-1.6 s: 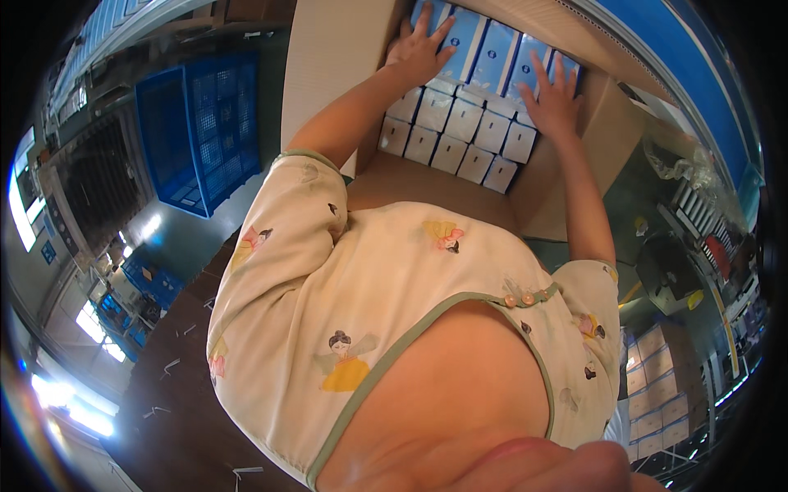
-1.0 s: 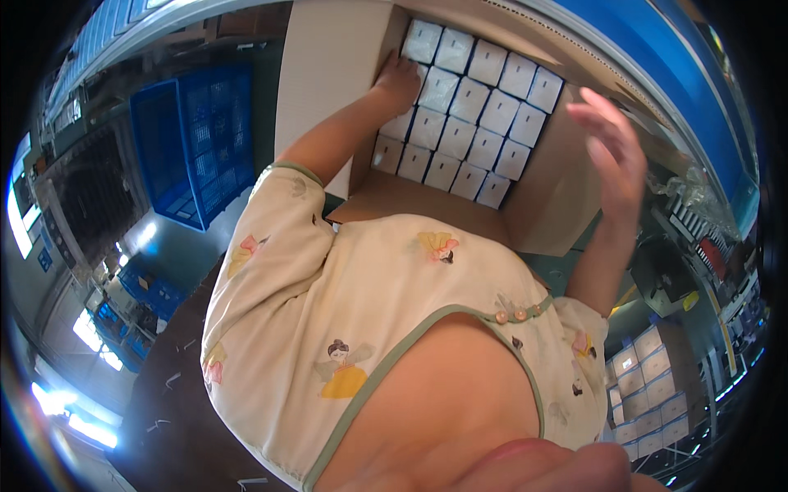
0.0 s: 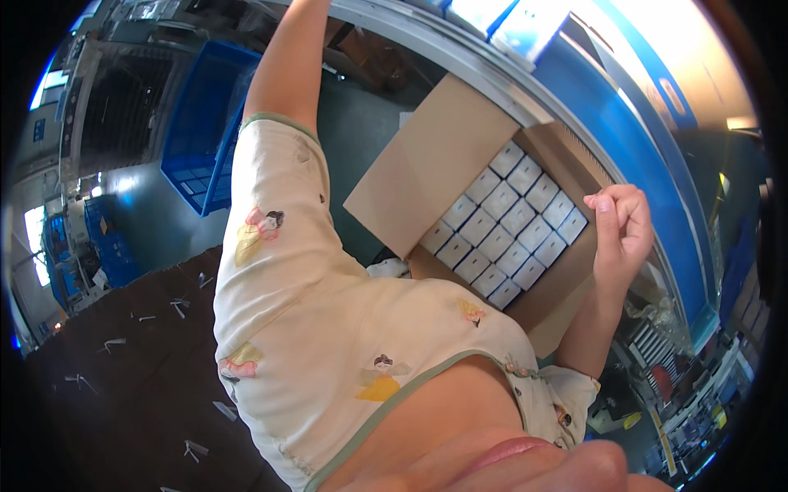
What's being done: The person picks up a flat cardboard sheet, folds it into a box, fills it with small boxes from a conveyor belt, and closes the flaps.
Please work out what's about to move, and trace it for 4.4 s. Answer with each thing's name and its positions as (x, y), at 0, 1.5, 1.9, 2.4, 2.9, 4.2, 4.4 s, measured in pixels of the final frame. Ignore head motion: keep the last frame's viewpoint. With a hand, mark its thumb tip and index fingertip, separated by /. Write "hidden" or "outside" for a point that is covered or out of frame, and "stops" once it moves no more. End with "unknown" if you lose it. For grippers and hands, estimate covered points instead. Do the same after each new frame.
row of blue and white packs: (478, 12) (474, 283) (481, 278) stops
row of blue and white packs: hidden hidden outside (574, 64) (615, 226) (507, 259) (507, 259)
left hand: outside (479, 243)/(469, 233) outside (501, 9)/outside (529, 190)/(524, 139) outside outside
right hand: (605, 200)/(618, 224) (496, 266)/(492, 259) (513, 273)/(518, 261) (627, 129)/(638, 129) (651, 276)/(688, 271) (532, 242)/(531, 239) (539, 254)/(541, 249)

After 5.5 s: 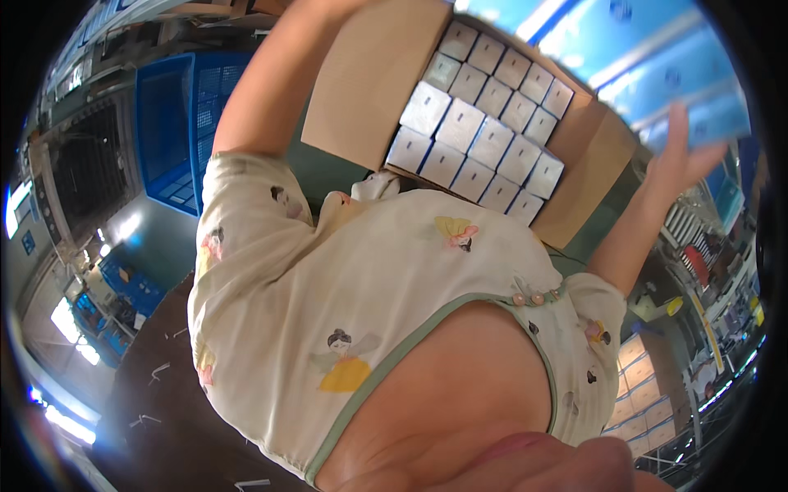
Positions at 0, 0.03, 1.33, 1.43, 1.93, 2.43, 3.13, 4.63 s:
row of blue and white packs: (622, 27) (619, 69) (513, 113) stops
row of blue and white packs: hidden hidden hidden hidden hidden outside outside (545, 88)
right hand: (670, 104)/(700, 107) (668, 136)/(703, 141) (530, 87)/(530, 94) (532, 88)/(532, 96) (525, 83)/(527, 90) (529, 101)/(527, 83) outside (541, 141)/(564, 90)

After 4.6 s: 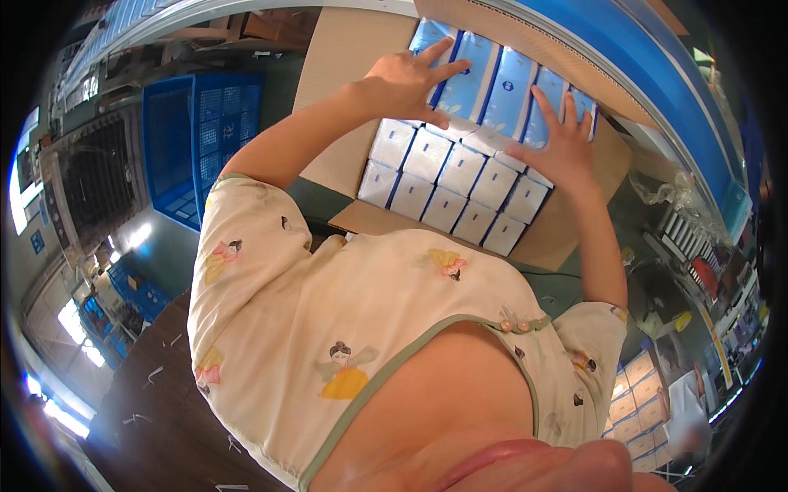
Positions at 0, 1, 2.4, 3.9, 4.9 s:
brown cardboard carton: (465, 154) (465, 154) (477, 151) (470, 155) (528, 214)
row of blue and white packs: (507, 92) (444, 197) hidden hidden hidden
left hand: (441, 124)/(465, 64) (396, 430)/(451, 455) (453, 164)/(461, 117) (432, 206)/(446, 169) (486, 108)/(470, 88)
right hand: (515, 151)/(537, 92) (485, 279)/(492, 265) (519, 216)/(535, 196) (471, 169)/(500, 156) (530, 207)/(545, 191)

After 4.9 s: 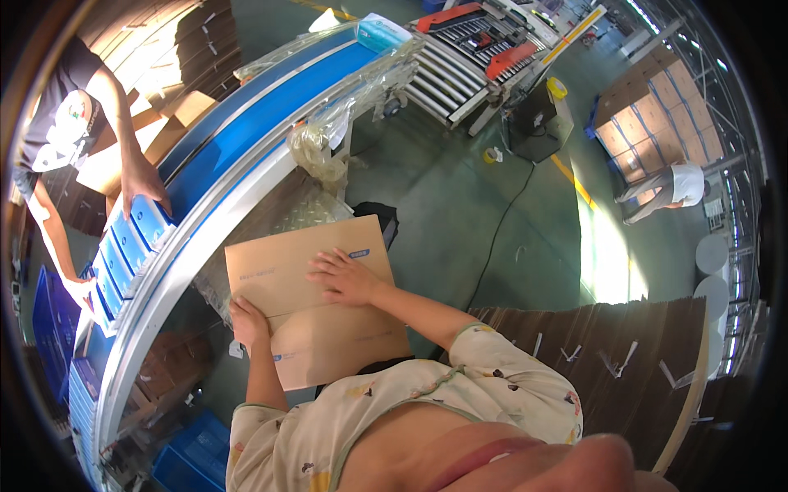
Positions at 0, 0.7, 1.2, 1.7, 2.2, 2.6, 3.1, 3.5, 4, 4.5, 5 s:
brown cardboard carton: (318, 301) (308, 295) (477, 208) (496, 138) (453, 67) (443, 27) (449, 25) (457, 23) (480, 28) (480, 28) hidden
left hand: (242, 299)/(232, 301) (212, 296)/(220, 308) (375, 167)/(369, 180) (437, 90)/(427, 106) (403, 45)/(396, 62) (406, 38)/(393, 44) (426, 28)/(406, 29) (420, 30)/(416, 36) (457, 96)/(457, 100) (472, 108)/(468, 112) (493, 138)/(487, 144)
right hand: (327, 292)/(312, 276) (383, 253)/(374, 263) (534, 205)/(519, 212) (554, 141)/(539, 145) (480, 64)/(471, 71) (453, 29)/(447, 20) (458, 25)/(455, 15) (476, 59)/(466, 52) (506, 90)/(506, 92) (521, 110)/(518, 111) (528, 136)/(520, 136)

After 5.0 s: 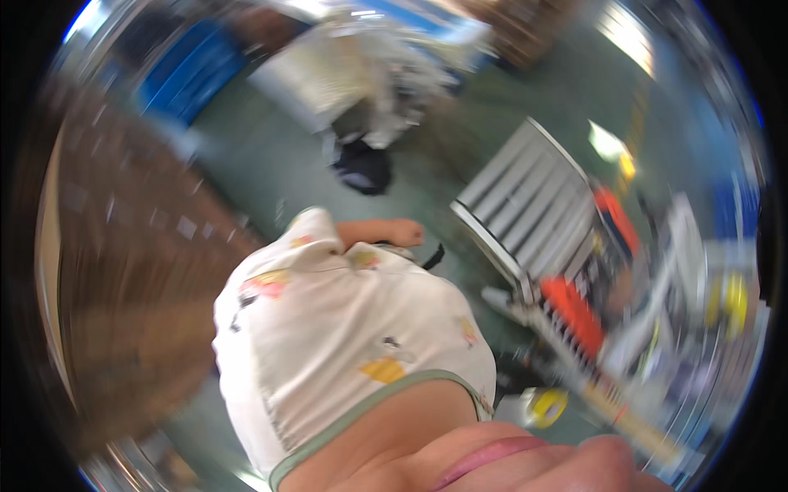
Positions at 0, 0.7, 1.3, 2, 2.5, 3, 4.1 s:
brown cardboard carton blank: hidden (50, 257) hidden (160, 31) (191, 35) (223, 13) (223, 16)
left hand: (420, 245)/(415, 242) (67, 243)/(54, 257) unknown
right hand: (448, 325)/(454, 320) (327, 179)/(327, 175) (53, 154)/(41, 157) unknown

